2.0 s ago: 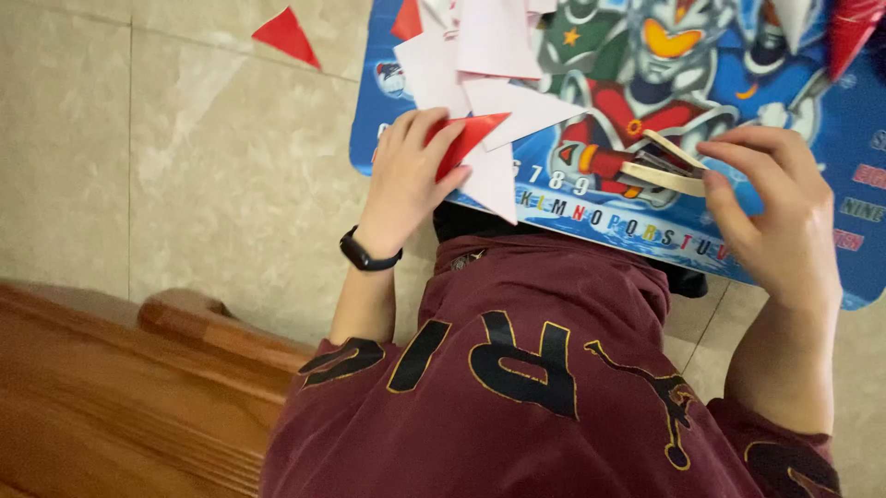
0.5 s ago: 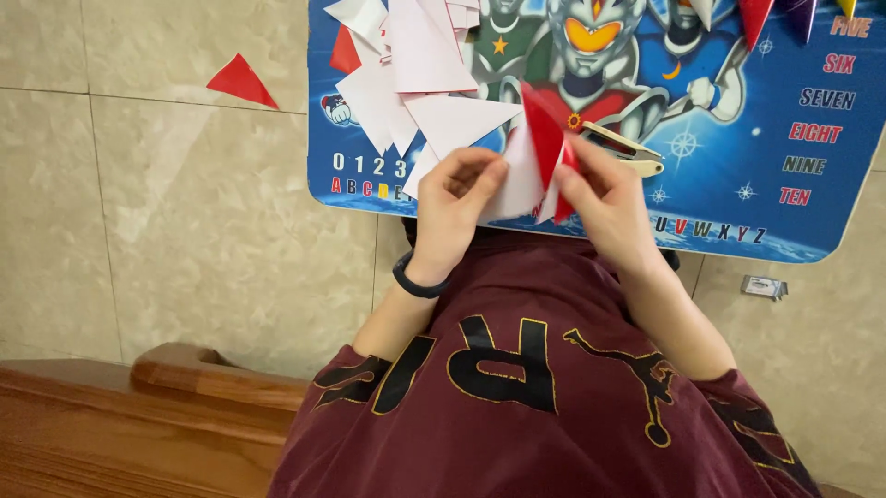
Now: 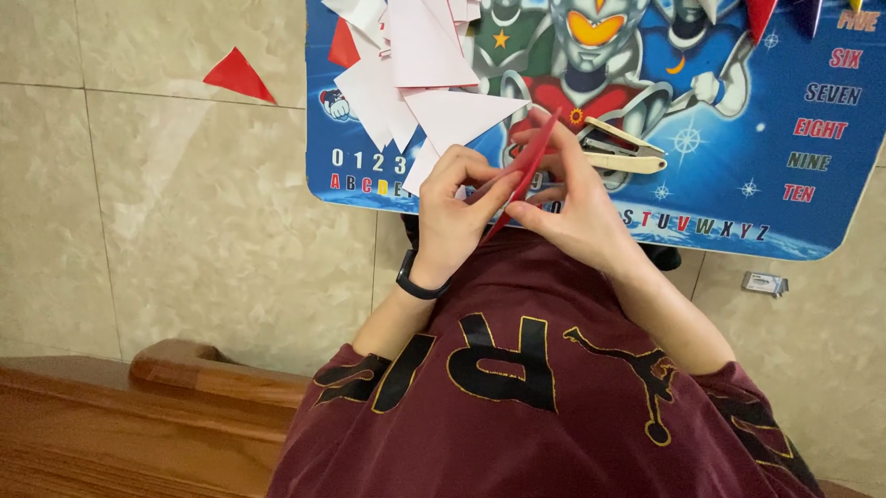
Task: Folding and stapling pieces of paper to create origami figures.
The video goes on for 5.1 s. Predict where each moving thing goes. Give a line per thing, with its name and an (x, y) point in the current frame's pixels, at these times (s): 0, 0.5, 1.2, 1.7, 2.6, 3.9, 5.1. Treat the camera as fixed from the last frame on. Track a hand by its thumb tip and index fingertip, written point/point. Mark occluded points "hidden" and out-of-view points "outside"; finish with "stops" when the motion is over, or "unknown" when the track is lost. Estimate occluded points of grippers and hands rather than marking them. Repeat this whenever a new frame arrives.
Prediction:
red paper folded into a cone: (526, 169) (417, 159) (334, 134) (333, 133) (576, 145) (611, 155) (612, 156)
flat red paper triangle: (514, 161) (463, 139) (439, 163) stops
cream stapler: (623, 149) (623, 149) (623, 149) (470, 136) (404, 80) stops
left hand: (512, 181)/(503, 174) (412, 153)/(399, 162) (309, 144)/(310, 144) (268, 150)/(289, 109) (582, 192)/(594, 171) (606, 149)/(603, 141) (603, 144)/(596, 138)
right hand: (509, 208)/(536, 109) (495, 164)/(494, 144) (512, 167)/(526, 133) (473, 160)/(460, 119) (623, 206)/(609, 179) (629, 175)/(633, 156) (637, 194)/(645, 165)

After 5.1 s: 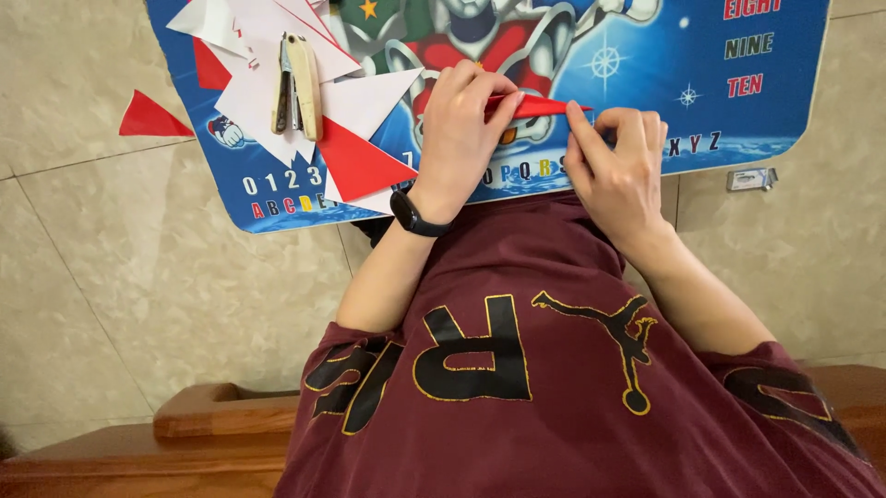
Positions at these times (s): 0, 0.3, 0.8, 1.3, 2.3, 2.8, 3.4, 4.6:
red paper folded into a cone: (533, 107) (536, 107) (536, 107) (506, 103) (498, 102) (496, 103) (503, 109) (490, 149)
left hand: (518, 96)/(509, 92) (519, 99)/(510, 92) (518, 97)/(508, 93) (510, 136)/(511, 89) (526, 163)/(544, 109) (535, 167)/(522, 107) (508, 141)/(470, 77) (508, 154)/(501, 133)
right hand: (574, 138)/(570, 106) (579, 136)/(575, 108) (586, 128)/(587, 112) (585, 131)/(586, 126) (553, 170)/(561, 110) (549, 165)/(560, 114) (549, 157)/(566, 117) (521, 173)/(538, 124)

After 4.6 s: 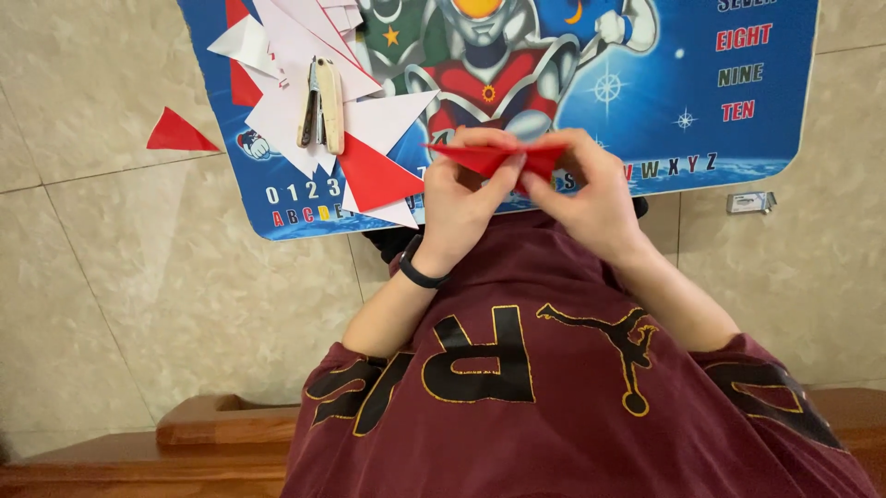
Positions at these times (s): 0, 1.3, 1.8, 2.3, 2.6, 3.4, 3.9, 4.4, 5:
red paper folded into a cone: (498, 158) (531, 141) (534, 142) (539, 151) (528, 139) (555, 175) (550, 158) (558, 175) (574, 195)
left hand: (516, 162)/(509, 143) (539, 167)/(530, 143) (507, 158)/(503, 138) (519, 168)/(520, 145) (518, 167)/(515, 118) (534, 187)/(537, 166) (533, 181)/(533, 156) (512, 166)/(516, 152) (523, 175)/(526, 155)
right hand: (527, 181)/(544, 136) (554, 135)/(554, 121) (562, 140)/(576, 122) (539, 158)/(546, 140) (535, 167)/(541, 144) (557, 166)/(563, 170) (569, 156)/(566, 153) (586, 155)/(577, 172) (542, 180)/(564, 156)

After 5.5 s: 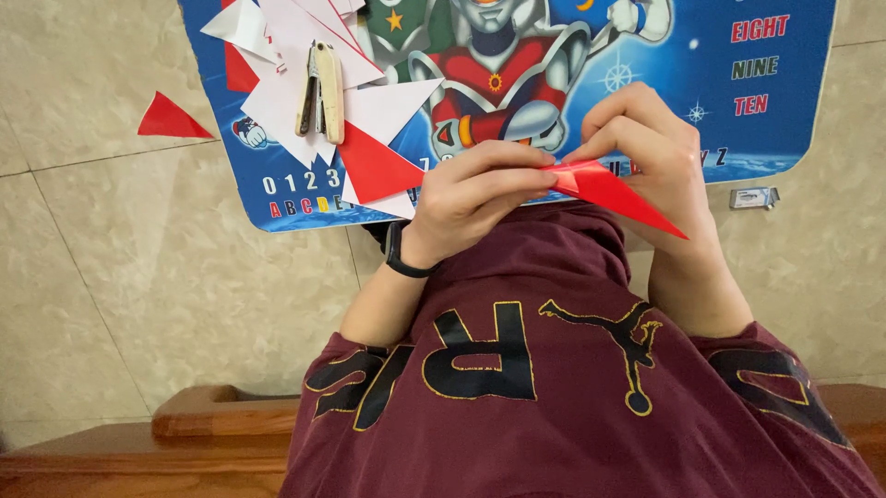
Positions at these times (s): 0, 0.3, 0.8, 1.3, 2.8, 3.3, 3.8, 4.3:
red paper folded into a cone: (604, 191) (598, 195) (566, 155) (560, 132) (518, 121) (518, 123) (527, 145) (534, 146)
left hand: (539, 195)/(548, 173) (541, 201)/(544, 181) (528, 181)/(545, 160) (522, 137)/(525, 112) (496, 132)/(498, 101) (494, 131)/(488, 115) (501, 145)/(498, 127) (508, 147)/(504, 128)
right hand: (554, 174)/(581, 155) (550, 180)/(581, 159) (572, 164)/(569, 160) (557, 150)/(561, 144) (513, 131)/(514, 126) (515, 138)/(519, 117) (538, 125)/(555, 117) (535, 127)/(562, 116)

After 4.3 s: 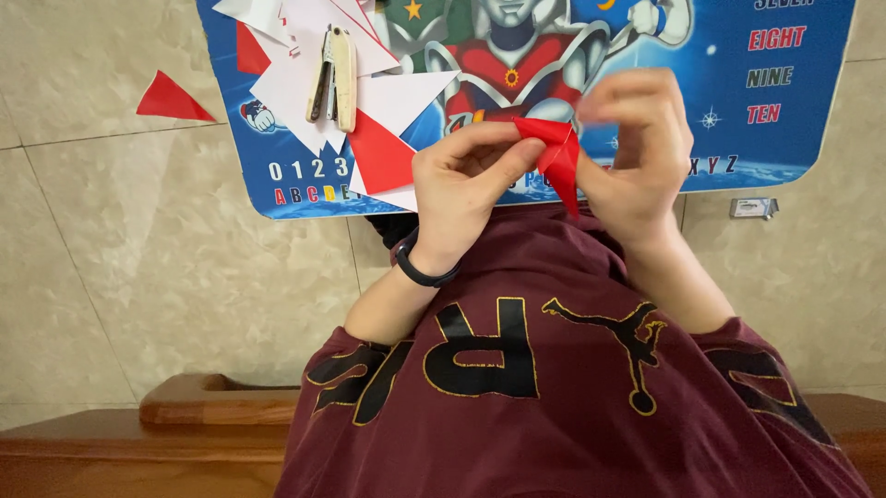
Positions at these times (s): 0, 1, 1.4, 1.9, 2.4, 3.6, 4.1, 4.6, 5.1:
red paper folded into a cone: (556, 152) (429, 104) (466, 103) (320, 126) (279, 145) (429, 135) (446, 140) (428, 134) (323, 84)
cream stapler: (334, 79) (334, 79) (334, 79) (334, 79) (318, 115) (482, 155) (492, 149) (472, 147) (432, 158)
left hand: (529, 152)/(526, 132) (420, 122)/(413, 108) (456, 131)/(450, 116) (301, 143)/(294, 130) (262, 159)/(256, 141) (421, 159)/(404, 149) (427, 171)/(422, 148) (434, 169)/(409, 128) (284, 125)/(264, 85)
right hand: (559, 133)/(590, 124) (456, 119)/(455, 106) (468, 113)/(469, 110) (411, 86)/(397, 55) (340, 110)/(309, 86) (477, 191)/(456, 123) (483, 178)/(478, 127) (464, 168)/(458, 124) (442, 180)/(419, 133)

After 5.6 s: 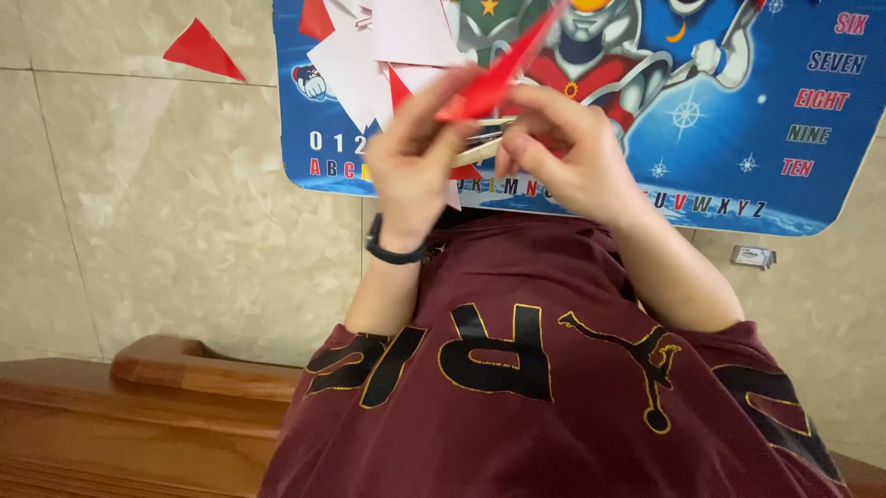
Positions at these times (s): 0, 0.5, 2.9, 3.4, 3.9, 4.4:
red paper folded into a cone: (496, 80) (554, 107) (578, 66) (572, 65) (584, 71) (578, 89)
stack of red paper cones: hidden hidden hidden (765, 24) (699, 31) (625, 39)
left hand: (466, 124)/(452, 71) (526, 158)/(521, 109) (558, 124)/(554, 76) (551, 122)/(547, 84) (564, 125)/(560, 86) (573, 130)/(568, 85)
right hand: (507, 145)/(496, 102) (541, 146)/(523, 150) (689, 44)/(686, 29) unknown

